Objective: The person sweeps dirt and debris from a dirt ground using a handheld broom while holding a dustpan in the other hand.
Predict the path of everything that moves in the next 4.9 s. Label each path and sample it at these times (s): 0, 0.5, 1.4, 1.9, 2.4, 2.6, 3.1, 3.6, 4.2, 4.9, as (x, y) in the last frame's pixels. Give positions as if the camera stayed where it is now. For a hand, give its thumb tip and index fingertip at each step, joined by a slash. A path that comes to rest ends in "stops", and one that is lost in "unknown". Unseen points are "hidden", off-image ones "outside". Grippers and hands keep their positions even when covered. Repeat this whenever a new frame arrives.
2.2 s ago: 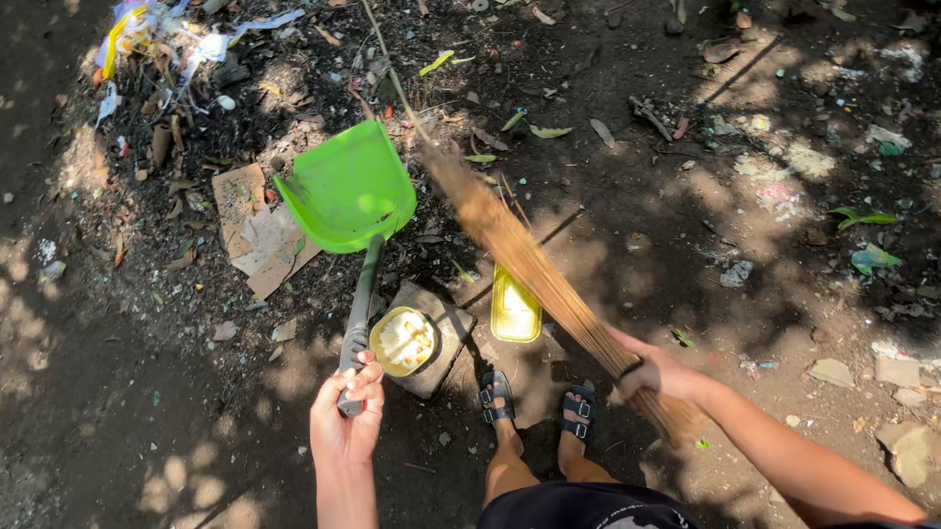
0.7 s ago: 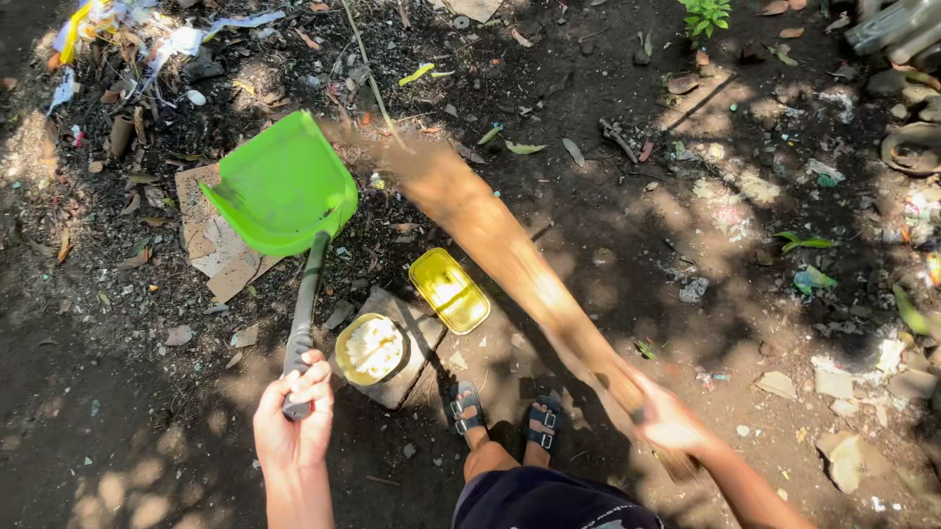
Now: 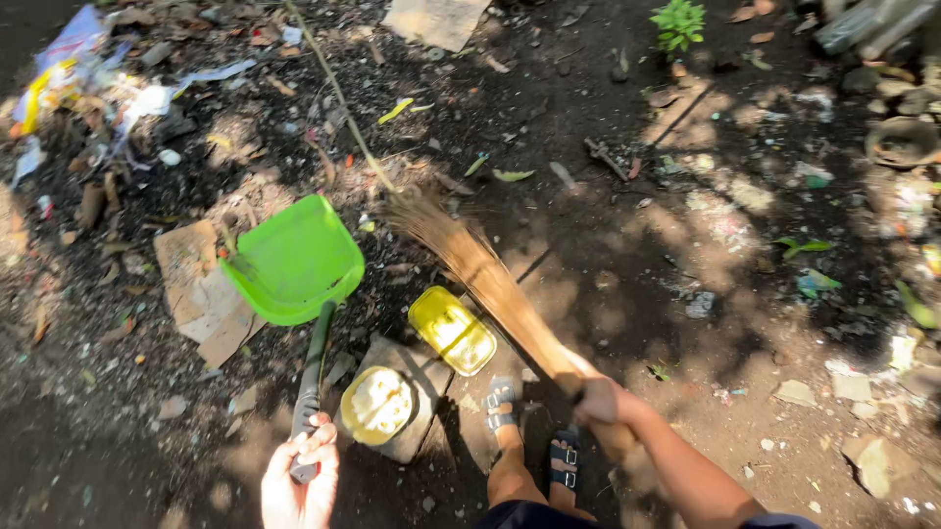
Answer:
green dustpan with black handle: (297, 269) (352, 143) (525, 66) outside outside outside outside outside outside outside
brown stick broom: (507, 304) (744, 317) (842, 311) (617, 212) (674, 158) (707, 178) (726, 114) (664, 140) (687, 115) (589, 157)
left hand: (300, 442)/(317, 411) (331, 300)/(343, 288) (463, 198)/(474, 191) (515, 117)/(522, 115) (515, 70)/(517, 69) (519, 54)/(521, 53) (519, 43)/(523, 47) (497, 51)/(495, 56) (486, 67)/(486, 69) (440, 121)/(437, 113)
right hand: (589, 416)/(571, 365) (658, 371)/(660, 372) (768, 415)/(825, 382) (621, 298)/(633, 259) (779, 288)/(757, 230) (767, 271)/(748, 216) (859, 226)/(831, 175) (688, 209)/(685, 191) (678, 181)/(680, 160) (609, 259)/(620, 211)

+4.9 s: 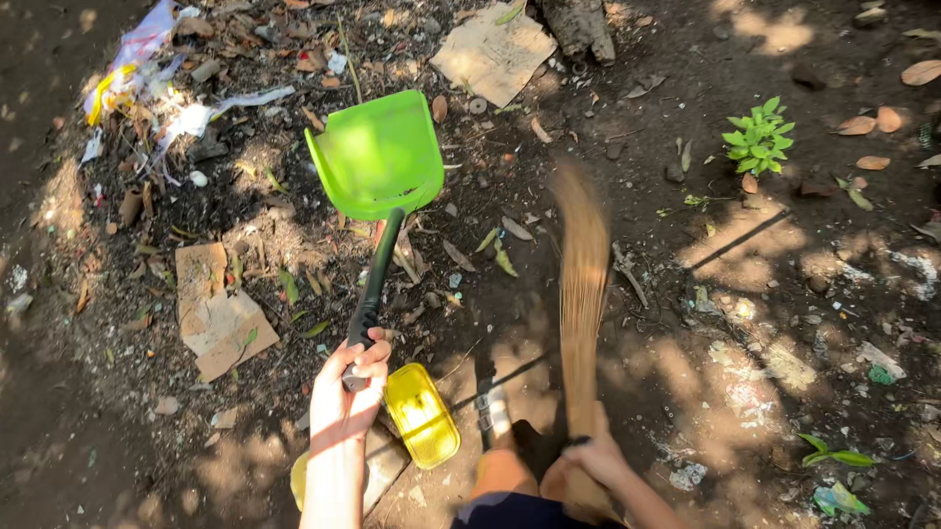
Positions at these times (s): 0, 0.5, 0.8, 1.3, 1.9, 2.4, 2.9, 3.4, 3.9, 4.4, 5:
green dustpan with black handle: (378, 166) (314, 169) (219, 183) (195, 241) (223, 215) (318, 158) (467, 43) (562, 55) (528, 36) outside outside
brown stick broom: (582, 323) (494, 309) (495, 326) (477, 300) (411, 315) (726, 353) (636, 221) (717, 257) (789, 220) (666, 127) (573, 156)
left hand: (358, 355)/(368, 328) (285, 336)/(302, 313) (230, 346)/(240, 336) (225, 372)/(233, 357) (213, 373)/(231, 354) (289, 291)/(306, 279) (417, 178)/(431, 170) (482, 173)/(496, 170) (493, 142)/(502, 144) (467, 105)/(478, 107) (438, 75)/(449, 77)
right hand: (567, 458)/(600, 398) (549, 490)/(542, 420) (483, 425)/(491, 391) (512, 421)/(538, 356) (492, 437)/(491, 369) (650, 441)/(699, 415) (665, 313)/(666, 270) (695, 367)/(727, 331) (780, 354)/(814, 304) (735, 250)/(742, 188) (646, 230)/(632, 184)

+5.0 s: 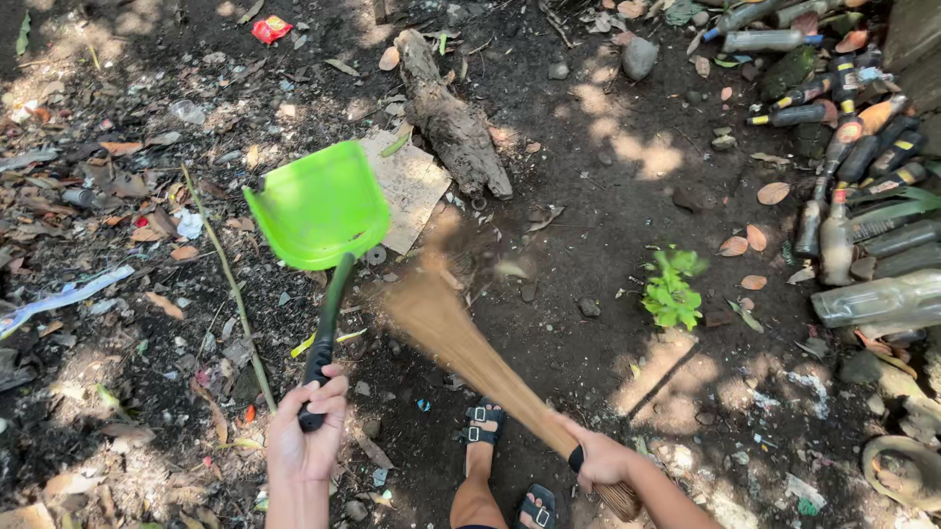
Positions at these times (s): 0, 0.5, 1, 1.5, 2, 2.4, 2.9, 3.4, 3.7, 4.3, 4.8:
green dustpan with black handle: (321, 215) (297, 195) (306, 179) (344, 164) (362, 146) (430, 173) (508, 140) (544, 159) (562, 149) (612, 106) (727, 42)
brown stick broom: (493, 375) (676, 313) (489, 348) (558, 334) (533, 336) (577, 391) (691, 421) (684, 388) (792, 371) (740, 336) (894, 327)
left hand: (312, 389)/(329, 357) (291, 369)/(312, 340) (295, 337)/(314, 313) (327, 318)/(347, 296) (333, 321)/(348, 304) (382, 320)/(400, 301) (427, 300)/(449, 282) (460, 294)/(483, 277) (487, 282)/(504, 272) (548, 242)/(555, 234) (666, 183)/(665, 176)
right hand: (587, 485)/(561, 406) (644, 404)/(653, 386) (645, 464)/(601, 404) (552, 437)/(566, 378) (639, 503)/(623, 412) outside/(610, 458) outside (659, 491)/(683, 446) outside/(810, 498) (753, 459)/(762, 414) (850, 404)/(833, 370)

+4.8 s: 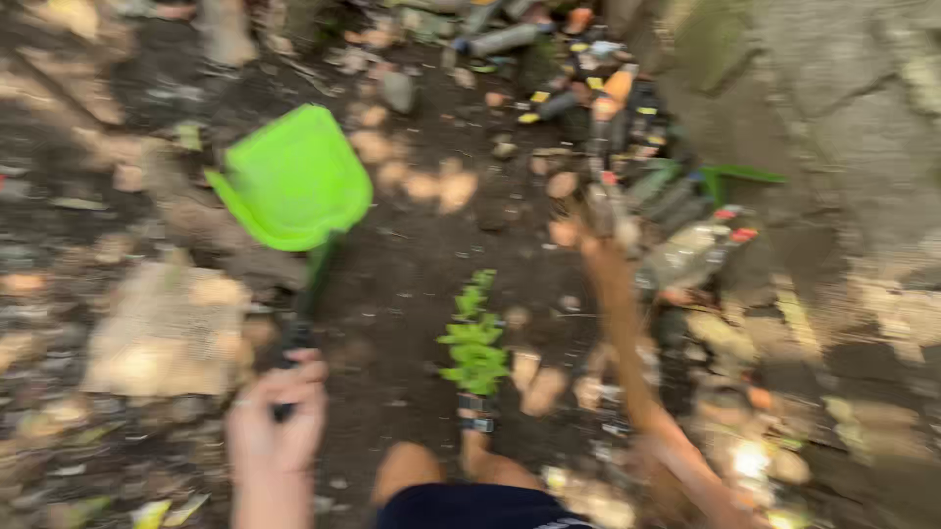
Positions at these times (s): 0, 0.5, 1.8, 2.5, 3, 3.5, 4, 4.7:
green dustpan with black handle: (294, 187) (330, 157) (45, 314) (196, 203) (227, 174) (220, 185) (208, 143) (138, 56)
brown stick broom: (622, 338) (608, 296) (324, 295) (264, 194) (304, 183) (301, 189) (291, 140) (212, 49)
left hand: (275, 376)/(291, 349) (304, 351)/(324, 320) (204, 410)/(205, 401) (280, 349)/(292, 318) (252, 384)/(276, 366) outside outside (220, 173)/(275, 177)
right hand: (599, 436)/(591, 394) (670, 464)/(673, 400) (392, 357)/(366, 356) (284, 270)/(272, 270) (304, 261)/(298, 273) (313, 266)/(308, 281) (310, 224)/(309, 238) (229, 143)/(229, 157)

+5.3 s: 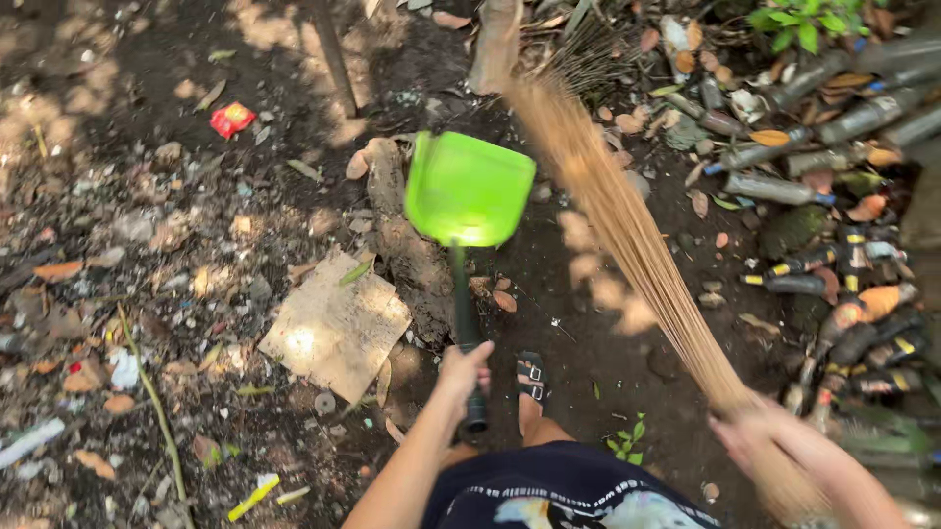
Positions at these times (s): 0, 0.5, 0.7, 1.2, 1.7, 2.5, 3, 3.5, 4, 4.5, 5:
green dustpan with black handle: (466, 198) (337, 221) (342, 225) (374, 198) (367, 176) (339, 78) (365, 83) (354, 92) (360, 106) (366, 126) (364, 107)
brown stick broom: (654, 279) (593, 366) (574, 322) (633, 284) (650, 267) (586, 190) (573, 116) (551, 96) (566, 104) (597, 105) (556, 61)
left hand: (489, 346)/(478, 355) (380, 371)/(372, 377) (386, 369)/(380, 374) (445, 326)/(440, 334) (457, 296)/(454, 304) (458, 201)/(457, 213) (486, 192)/(486, 203) (487, 200)/(485, 210) (486, 200)/(489, 211) (497, 209)/(500, 217) (498, 200)/(503, 206)
right hand: (737, 421)/(723, 395) (627, 455)/(629, 441) (648, 463)/(637, 426) (680, 338)/(675, 338) (739, 316)/(712, 308) (671, 201)/(663, 219) (689, 141)/(674, 161) (610, 105)/(602, 125) (638, 109)/(639, 112) (691, 100)/(691, 109) (631, 109)/(635, 118)

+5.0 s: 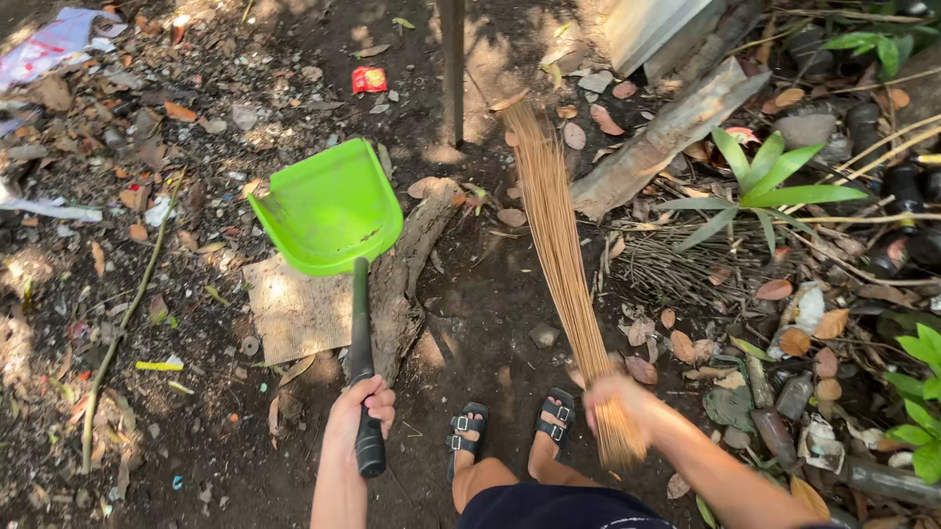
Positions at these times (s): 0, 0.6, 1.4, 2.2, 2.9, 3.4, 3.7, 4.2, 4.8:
green dustpan with black handle: (329, 216) (323, 224) (307, 242) (317, 241) (310, 243) (325, 250) (321, 254) (329, 227) (322, 131)
brown stick broom: (570, 287) (561, 296) (561, 276) (518, 358) (508, 363) (547, 372) (584, 275) (579, 301) (581, 195)
left hand: (374, 378)/(375, 385) (372, 385)/(370, 389) (357, 405)/(354, 408) (365, 388)/(366, 392) (363, 389)/(364, 391) (374, 397)/(375, 400) (361, 409)/(359, 412) (371, 366)/(368, 374) (343, 276)/(340, 282)
right hand: (590, 396)/(591, 406) (593, 416)/(593, 420) (588, 376)/(580, 366) (612, 393)/(576, 411) (595, 391)/(576, 389) (627, 451)/(607, 461) (617, 333)/(620, 341) (574, 400)/(579, 393) (572, 277)/(577, 282)

